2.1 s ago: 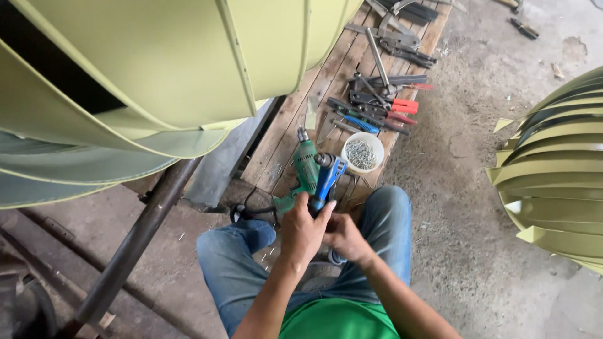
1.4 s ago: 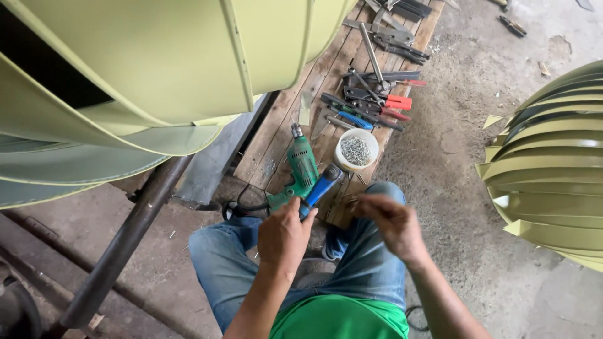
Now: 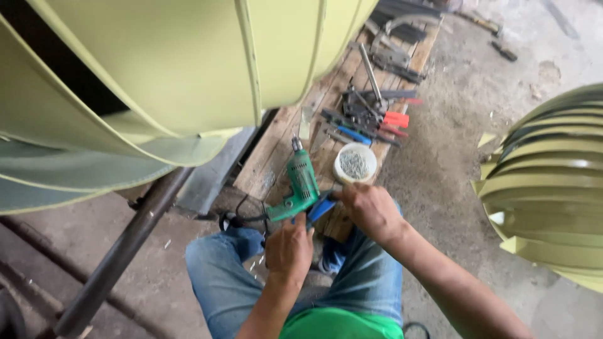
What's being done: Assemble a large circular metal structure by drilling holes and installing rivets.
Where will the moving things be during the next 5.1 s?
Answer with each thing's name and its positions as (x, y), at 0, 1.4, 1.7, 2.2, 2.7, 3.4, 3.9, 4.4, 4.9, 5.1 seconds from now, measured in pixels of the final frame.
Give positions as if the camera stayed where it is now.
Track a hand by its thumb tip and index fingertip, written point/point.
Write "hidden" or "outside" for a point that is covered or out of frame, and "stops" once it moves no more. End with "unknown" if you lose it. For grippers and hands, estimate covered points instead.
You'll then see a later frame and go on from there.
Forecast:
blue hand rivet gun: (321, 207) (366, 152) stops
green electric drill: (301, 181) (301, 181) (301, 181) (301, 181) (301, 181) (301, 181) (305, 170) (307, 184) (307, 191) (306, 189)
large yellow-green vaned turbine ventilator: (160, 85) (182, 102) (206, 103) (205, 91) (229, 95) (186, 95) (169, 83) (167, 92) (155, 91) (158, 91)
left hand: (312, 230)/(301, 217) (231, 154)/(231, 141) (223, 135)/(231, 123) (227, 129)/(242, 122) (248, 119)/(246, 114) (247, 124)/(246, 130) (237, 131)/(227, 130) (236, 125)/(229, 121) stops
right hand: (342, 198)/(350, 200) (375, 164)/(390, 155) (266, 135)/(267, 115) (244, 128)/(250, 109) (261, 114)/(268, 104) (298, 174)/(306, 173) (304, 175)/(313, 175) (324, 188)/(307, 183) (310, 215)/(325, 184) (306, 214)/(322, 182)

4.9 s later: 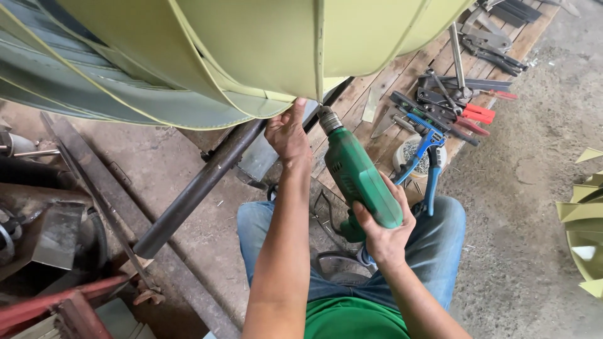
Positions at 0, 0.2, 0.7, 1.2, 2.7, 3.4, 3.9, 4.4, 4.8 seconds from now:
blue hand rivet gun: (427, 150) (427, 150) (427, 150) (427, 150) (421, 158) (369, 163) (331, 133) stops
green electric drill: (360, 179) (359, 177) (349, 171) (351, 170) (358, 171) (363, 156) stops
large yellow-green vaned turbine ventilator: (226, 55) (228, 55) (233, 47) (238, 56) (238, 41) stops
left hand: (300, 98)/(290, 97) (300, 99)/(290, 96) (299, 99)/(290, 95) (300, 105)/(291, 108) (375, 157)/(343, 154) (353, 123)/(358, 119) (336, 124)/(325, 106) stops
right hand: (356, 204)/(378, 175) (353, 202)/(376, 173) (340, 198)/(367, 164) (343, 195)/(369, 162) (416, 189)/(443, 175) (359, 190)/(361, 186) (326, 157)/(333, 143) (328, 158)/(337, 136) (326, 158)/(332, 139)

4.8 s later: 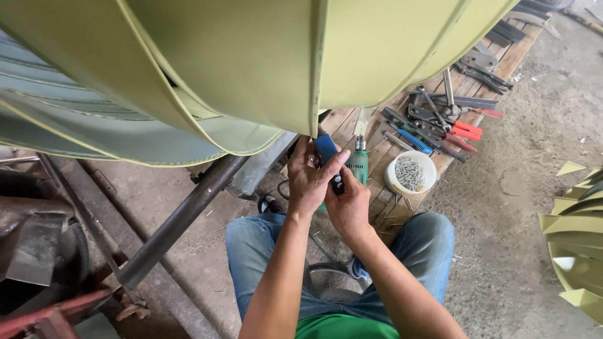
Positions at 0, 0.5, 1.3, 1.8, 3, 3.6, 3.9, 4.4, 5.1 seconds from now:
blue hand rivet gun: (329, 155) (328, 153) (327, 152) (330, 152) (360, 212) (370, 227) (361, 221) (350, 240) (343, 218)
left hand: (344, 154)/(328, 133) (342, 151)/(308, 119) (345, 154)/(315, 120) (351, 148)/(317, 114) (361, 243)/(354, 225) (364, 240)/(344, 239) (360, 234)/(340, 231) (352, 256)/(329, 253) (342, 235)/(323, 230)
right hand: (326, 181)/(334, 162) (327, 181)/(334, 162) (312, 177)/(318, 156) (312, 180)/(320, 163) (329, 243)/(331, 227) (409, 170)/(407, 166) (406, 161)/(410, 161) (420, 160)/(424, 160) (418, 168)/(424, 169)

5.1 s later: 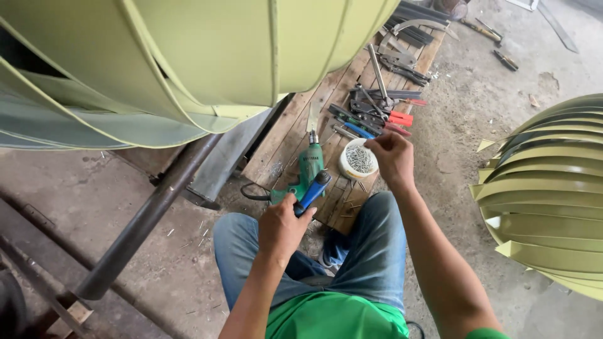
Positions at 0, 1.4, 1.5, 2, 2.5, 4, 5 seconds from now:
blue hand rivet gun: (312, 193) (345, 178) (346, 179) (355, 181) (336, 192) (331, 194) (360, 161)
left hand: (313, 208)/(296, 207) (345, 194)/(328, 190) (350, 197)/(331, 184) (354, 219)/(339, 204) (326, 221)/(311, 219) (321, 227)/(309, 217) (340, 197)/(329, 185)
right hand: (368, 143)/(373, 144) (349, 178)/(336, 176) (332, 200)/(323, 192) (331, 203)/(326, 197) (349, 196)/(349, 195) (329, 216)/(326, 186) (361, 183)/(369, 176)

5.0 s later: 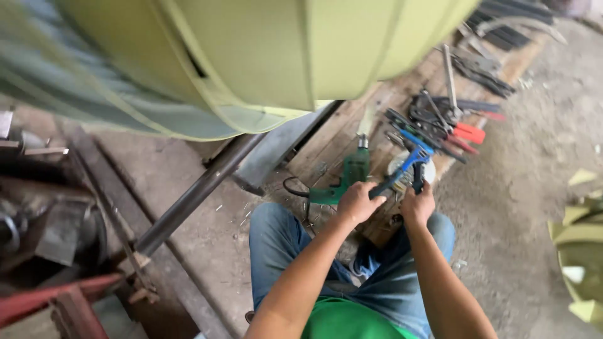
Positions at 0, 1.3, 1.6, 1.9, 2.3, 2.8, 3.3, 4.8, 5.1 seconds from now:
blue hand rivet gun: (415, 164) (414, 144) stops
green electric drill: (352, 173) (352, 173) (352, 173) (352, 173) (352, 173) (352, 173) (351, 160) stops
large yellow-green vaned turbine ventilator: (221, 58) (280, 46) (318, 44) (307, 58) (312, 62) (301, 65) (226, 53) (211, 40) (215, 44)
left hand: (385, 198)/(374, 183) (134, 96)/(151, 116) (198, 121)/(210, 134) (286, 110)/(287, 97) (286, 89)/(297, 81) (291, 87)/(294, 82) (289, 91)/(287, 92) (294, 88)/(287, 87) (293, 87)/(286, 87)
right hand: (411, 188)/(422, 181) (342, 54)/(329, 58) (369, 65)/(360, 71) (319, 91)/(325, 79) (296, 81)/(304, 71) (304, 78)/(307, 76) (345, 163)/(346, 178) (343, 187)/(365, 157) (340, 185)/(363, 154)

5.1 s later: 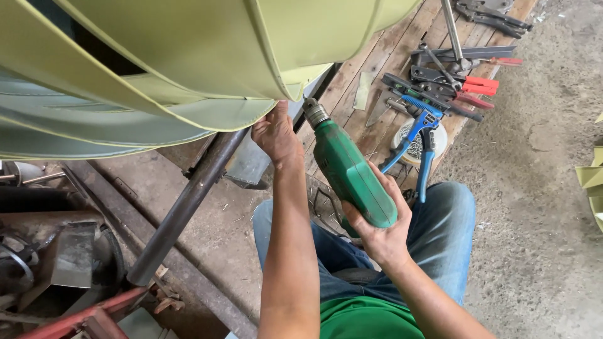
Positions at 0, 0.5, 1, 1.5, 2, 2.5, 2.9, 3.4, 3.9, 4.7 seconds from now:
blue hand rivet gun: (423, 128) (423, 128) (423, 128) (423, 128) (423, 128) (423, 128) (422, 141) (332, 144) (325, 137) (322, 131)
green electric drill: (350, 171) (347, 174) (348, 175) (350, 173) (368, 198) (346, 166) (359, 157) (354, 154) stops
large yellow-green vaned turbine ventilator: (184, 66) (194, 65) (186, 67) (184, 58) (207, 47) stops
left hand: (279, 96)/(271, 96) (278, 108)/(264, 102) (278, 114)/(268, 108) (278, 108)/(279, 108) (294, 111)/(287, 107) (362, 148)/(333, 150) (389, 142)/(354, 132) (355, 135)/(327, 114) (349, 126)/(324, 111) (337, 121)/(314, 104)
right hand: (345, 205)/(367, 165) (342, 205)/(365, 165) (343, 204)/(367, 163) (344, 201)/(368, 161) (357, 224)/(380, 188) (414, 182)/(454, 167) (417, 183)/(429, 174) (332, 187)/(341, 180) (332, 177)/(341, 168) (335, 173)/(343, 157)

